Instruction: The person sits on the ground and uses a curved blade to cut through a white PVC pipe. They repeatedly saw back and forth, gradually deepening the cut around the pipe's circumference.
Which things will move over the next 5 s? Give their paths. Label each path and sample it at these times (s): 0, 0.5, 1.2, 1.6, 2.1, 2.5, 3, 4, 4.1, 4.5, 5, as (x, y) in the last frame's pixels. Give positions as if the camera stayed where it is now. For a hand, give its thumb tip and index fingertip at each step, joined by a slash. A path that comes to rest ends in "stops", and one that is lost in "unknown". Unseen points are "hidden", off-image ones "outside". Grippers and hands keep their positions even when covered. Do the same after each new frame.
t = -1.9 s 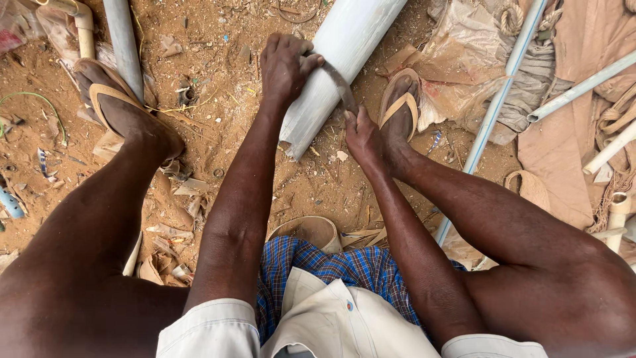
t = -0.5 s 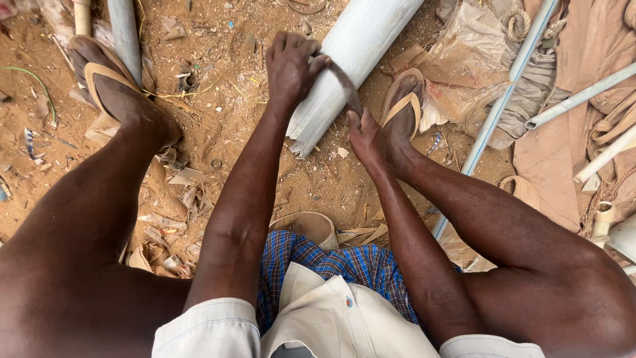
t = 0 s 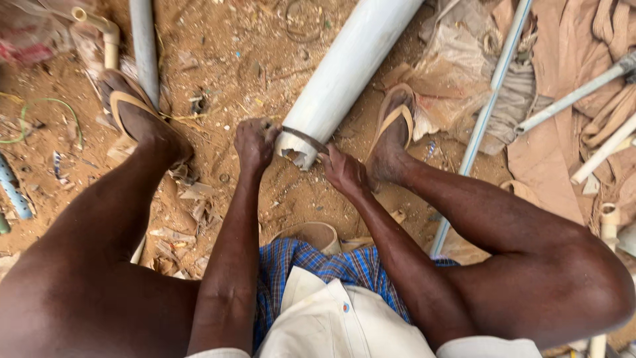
curved metal sickle: (306, 138) (344, 76) (312, 123) (312, 127) (344, 73) (309, 127) (312, 126) (307, 144) (303, 147) (319, 121) (337, 98)
left hand: (280, 128)/(271, 125) (328, 52)/(316, 47) (289, 111)/(279, 106) (288, 114)/(278, 109) (326, 51)/(315, 46) (281, 109)/(271, 105) (285, 112)/(275, 107) (290, 120)/(281, 115) (283, 129)/(271, 127) (291, 103)/(280, 103) (314, 78)/(304, 77)
right hand: (323, 156)/(328, 153) (346, 105)/(349, 111) (324, 145)/(332, 143) (326, 148)/(333, 146) (347, 100)/(353, 101) (318, 144)/(325, 145) (328, 147)/(334, 149) (316, 162)/(324, 163) (313, 169)/(322, 169) (330, 140)/(336, 144) (340, 125)/(348, 129)

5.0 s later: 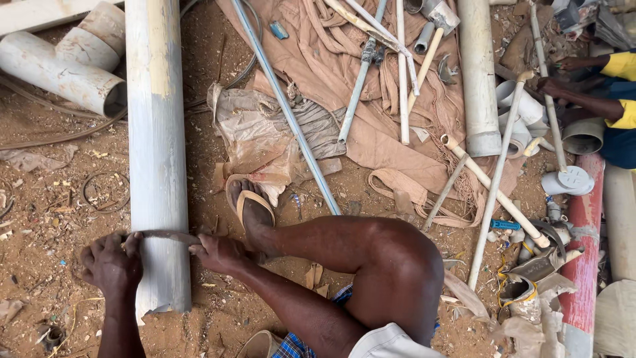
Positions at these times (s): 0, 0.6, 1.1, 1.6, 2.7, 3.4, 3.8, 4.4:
curved metal sickle: (173, 236) (182, 301) (156, 268) (157, 220) (149, 242) (149, 211) (148, 245) (139, 287)
long wide white PVC pipe with a jagged end: (156, 129) (156, 129) (156, 129) (156, 129) (153, 195) (154, 174) stops
right hand: (192, 254)/(204, 249) (197, 305)/(211, 299) (181, 272)/(196, 271) (183, 249)/(195, 237) (179, 267)/(193, 255) (182, 244)/(195, 234) (184, 261)/(199, 240) (181, 299)/(190, 290)

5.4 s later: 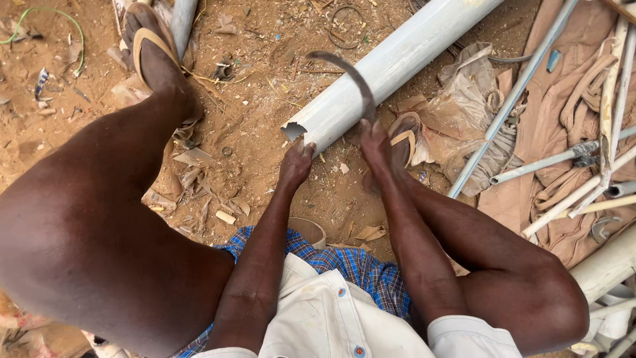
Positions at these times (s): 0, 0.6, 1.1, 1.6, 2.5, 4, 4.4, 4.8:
curved metal sickle: (363, 87) (349, 97) (324, 113) (317, 113) (366, 83) (324, 108) (342, 100) (360, 86)
long wide white PVC pipe with a jagged end: (392, 64) (392, 63) (376, 72) (383, 72) (389, 64) (371, 75) stops
left hand: (310, 145)/(306, 143) (311, 141)/(303, 137) (312, 149)/(308, 150) (311, 140)/(309, 141) (309, 138)/(303, 137) (306, 134)/(306, 141) stops
right hand: (363, 126)/(365, 131) (357, 125)/(359, 131) (332, 146)/(340, 145) (332, 143)/(339, 142) (363, 121)/(365, 127) (325, 144)/(326, 150) (343, 133)/(342, 138) (352, 127)/(353, 131)

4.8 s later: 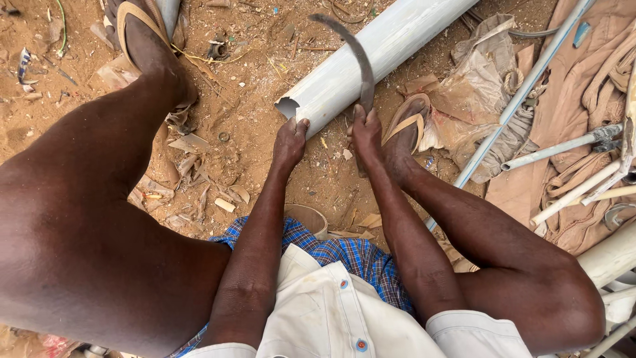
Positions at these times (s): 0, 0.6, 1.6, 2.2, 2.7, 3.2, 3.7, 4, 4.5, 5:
curved metal sickle: (364, 66) (353, 76) (325, 95) (355, 74) (419, 42) (335, 84) (372, 71) (314, 94) (300, 98) (392, 64)
right hand: (355, 111)/(356, 115) (349, 119)/(349, 125) (329, 132)/(330, 136) (352, 112)/(353, 114) (401, 78)/(402, 82) (344, 121)/(346, 123) (357, 112)/(359, 114) (327, 132)/(328, 139) (318, 131)/(323, 133) (377, 109)/(374, 113)

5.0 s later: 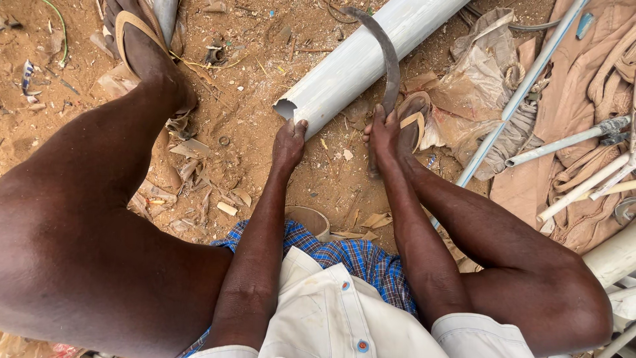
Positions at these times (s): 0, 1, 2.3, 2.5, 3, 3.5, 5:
curved metal sickle: (391, 62) (307, 92) (369, 69) (313, 95) (361, 74) (384, 68) (374, 70)
long wide white PVC pipe with a jagged end: (370, 54) (369, 52) (383, 49) (372, 51) (387, 48) (391, 49) (384, 53)
left hand: (303, 119)/(305, 127) (303, 119)/(304, 126) (306, 118)/(303, 121) (303, 120)/(304, 125) (310, 124)/(300, 115) (318, 136)/(314, 138) (318, 135)/(316, 136)
right hand: (377, 107)/(374, 111) (322, 124)/(325, 129) (360, 112)/(372, 109) (325, 132)/(335, 131) (357, 115)/(362, 115) (376, 110)/(378, 112) (368, 114)/(368, 119)

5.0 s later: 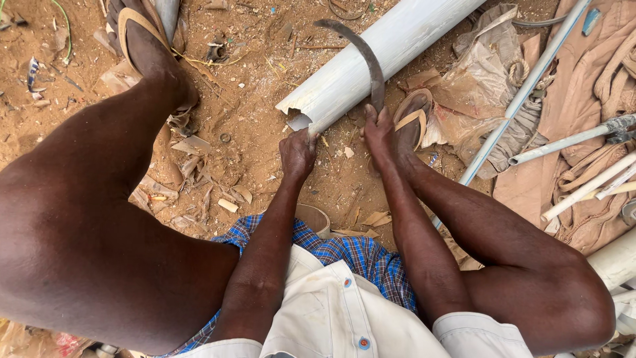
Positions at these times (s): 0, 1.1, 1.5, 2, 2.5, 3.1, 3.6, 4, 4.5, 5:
curved metal sickle: (374, 67) (330, 85) (356, 74) (352, 79) (349, 76) (390, 54) (331, 90) (406, 50) (362, 75) (317, 87)
long wide white PVC pipe with a jagged end: (384, 50) (378, 53) (381, 54) (379, 50) (377, 52) (378, 52) (377, 55) (378, 52) (386, 47) (371, 49)
left hand: (318, 133)/(315, 133) (315, 132)/(312, 134) (316, 131)/(312, 134) (314, 131)/(312, 133) (315, 131)/(310, 134) (315, 129)/(313, 133) (314, 131)/(311, 132) (316, 131)/(313, 135) (315, 130)/(311, 132) (305, 122)/(301, 123)
right hand: (368, 111)/(368, 116) (341, 121)/(343, 124) (347, 115)/(347, 124) (347, 121)/(347, 122) (344, 120)/(347, 120) (377, 98)/(381, 102) (335, 128)/(339, 134) (387, 92)/(392, 94) (362, 117)/(370, 118) (329, 129)/(333, 131)

